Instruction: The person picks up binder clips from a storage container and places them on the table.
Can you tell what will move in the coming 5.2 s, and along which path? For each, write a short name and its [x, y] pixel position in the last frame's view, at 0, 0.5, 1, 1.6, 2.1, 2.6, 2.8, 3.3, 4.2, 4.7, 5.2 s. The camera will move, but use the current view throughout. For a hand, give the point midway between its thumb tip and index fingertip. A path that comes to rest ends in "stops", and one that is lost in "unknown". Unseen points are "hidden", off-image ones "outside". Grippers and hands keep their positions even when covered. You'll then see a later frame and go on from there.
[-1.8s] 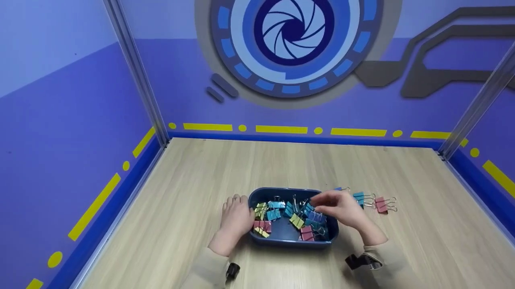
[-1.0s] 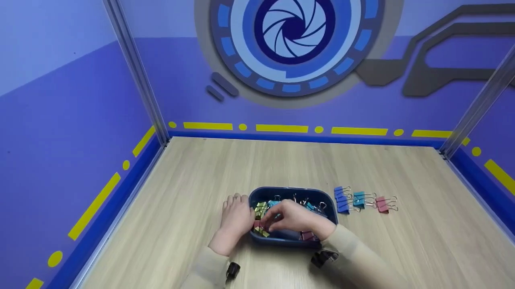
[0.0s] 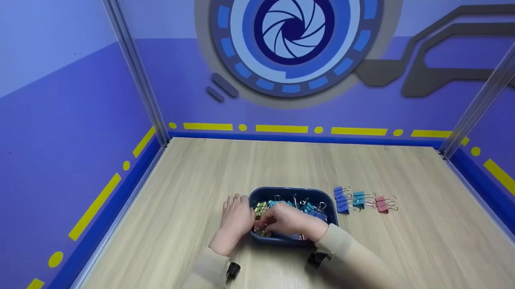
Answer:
yellow binder clip: [264, 232] [271, 226] [287, 213] [323, 204] [351, 207] [363, 215] [363, 214] [360, 208] stops
right hand: [266, 231] [276, 220] [295, 209] [333, 201] [360, 206] [372, 211] [371, 211] [368, 205] [371, 197] [346, 194] [314, 207]

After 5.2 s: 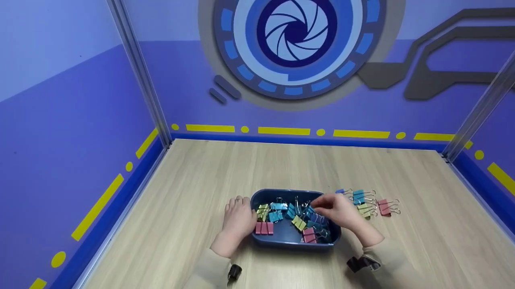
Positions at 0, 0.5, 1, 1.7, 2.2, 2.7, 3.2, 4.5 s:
yellow binder clip: [299, 223] [299, 223] [293, 229] [290, 231] [292, 220] [303, 214] [325, 209] [386, 221]
right hand: [316, 210] [309, 215] [302, 224] [295, 228] [298, 219] [311, 214] [335, 209] [394, 223]

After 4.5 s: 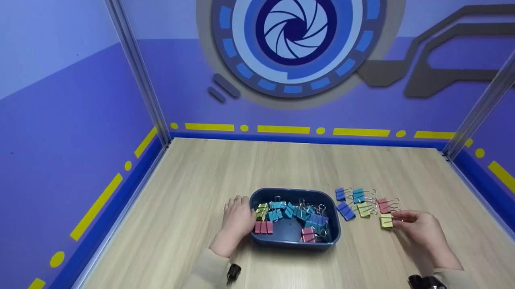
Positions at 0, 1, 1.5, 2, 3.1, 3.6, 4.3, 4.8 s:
yellow binder clip: [262, 211] [262, 211] [262, 211] [262, 211] [263, 218] [269, 221] stops
right hand: [394, 222] [395, 214] [365, 200] [306, 203] [273, 219] stops

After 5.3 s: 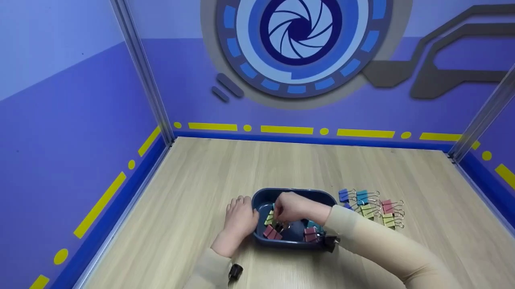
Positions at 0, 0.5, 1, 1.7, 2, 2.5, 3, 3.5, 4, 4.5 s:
pink binder clip: [272, 234] [271, 233] [273, 234] [275, 224] [279, 215] [295, 205] [327, 199] [378, 197] [422, 212] [416, 216]
right hand: [280, 223] [279, 228] [278, 230] [284, 220] [290, 214] [307, 206] [338, 201] [389, 202] [435, 214] [427, 216]

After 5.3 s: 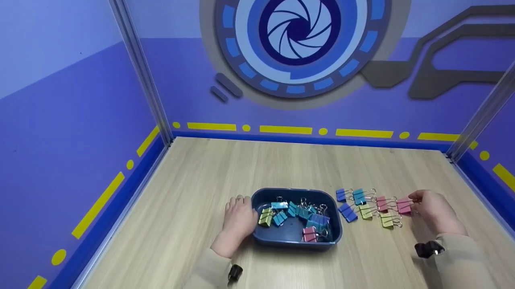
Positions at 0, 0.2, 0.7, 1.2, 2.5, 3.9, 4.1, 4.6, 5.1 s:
yellow binder clip: [266, 217] [266, 217] [266, 217] [266, 217] [266, 217] [268, 223] [271, 225] [277, 229] [272, 220]
right hand: [413, 205] [417, 202] [390, 181] [342, 189] [277, 214] [275, 220] [278, 218] [286, 227] [281, 220]

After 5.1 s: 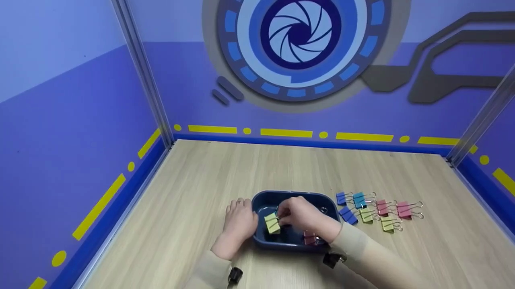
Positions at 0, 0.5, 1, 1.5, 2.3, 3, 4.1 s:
yellow binder clip: [272, 223] [271, 221] [274, 216] [288, 209] [334, 206] [387, 213] [413, 230]
right hand: [281, 223] [280, 221] [283, 217] [298, 211] [343, 209] [396, 217] [421, 230]

